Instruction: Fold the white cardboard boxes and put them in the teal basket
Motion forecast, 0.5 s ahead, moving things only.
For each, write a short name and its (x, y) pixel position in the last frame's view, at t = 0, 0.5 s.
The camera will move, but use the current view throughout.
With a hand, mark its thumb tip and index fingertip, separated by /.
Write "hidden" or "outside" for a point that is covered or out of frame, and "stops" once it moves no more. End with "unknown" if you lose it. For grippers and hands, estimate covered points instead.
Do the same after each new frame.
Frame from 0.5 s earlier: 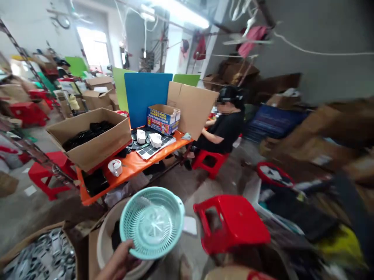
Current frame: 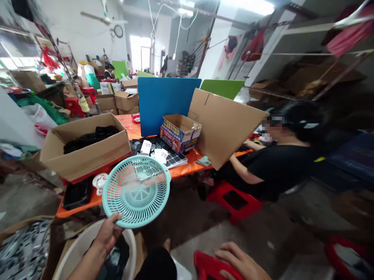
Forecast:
teal plastic basket: (136, 191) (154, 146)
left hand: (123, 216)/(123, 206) (152, 154)/(149, 153)

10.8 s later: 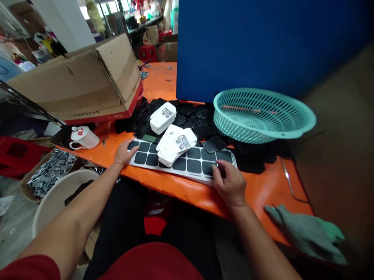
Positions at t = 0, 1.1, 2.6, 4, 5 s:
small white cardboard box: (179, 144) (166, 140) (191, 180) (186, 179) (248, 96)
left hand: (138, 146)/(135, 140) (164, 146)/(166, 130) (196, 185)/(198, 184) (196, 171)/(189, 171) (171, 145)/(166, 133)
right hand: (215, 166)/(215, 162) (184, 127)/(188, 131) (202, 176)/(198, 177) (196, 173)/(196, 179) (181, 137)/(180, 128)

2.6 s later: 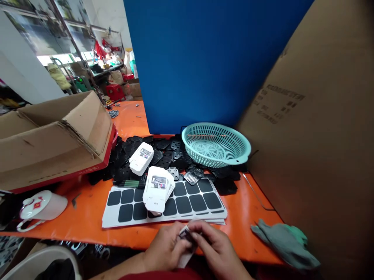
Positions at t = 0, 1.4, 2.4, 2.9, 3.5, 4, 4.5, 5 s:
small white cardboard box: (186, 241) (181, 243) (204, 143) stops
small white cardboard box: (157, 187) (157, 187) (155, 184) (167, 199) (190, 254) (182, 233) (179, 254) (180, 255)
left hand: (191, 241)/(192, 236) (187, 226)/(181, 225) (156, 193)/(148, 181) (164, 209)/(164, 196) (190, 264)/(190, 229) (181, 222)/(187, 227) (180, 232)/(178, 235) (180, 227)/(181, 234)
right hand: (194, 230)/(191, 231) (188, 228)/(189, 232) (163, 185)/(161, 174) (173, 201)/(173, 206) (198, 262)/(193, 251) (199, 224)/(196, 219) (191, 237)/(187, 242) (188, 234)/(187, 236)

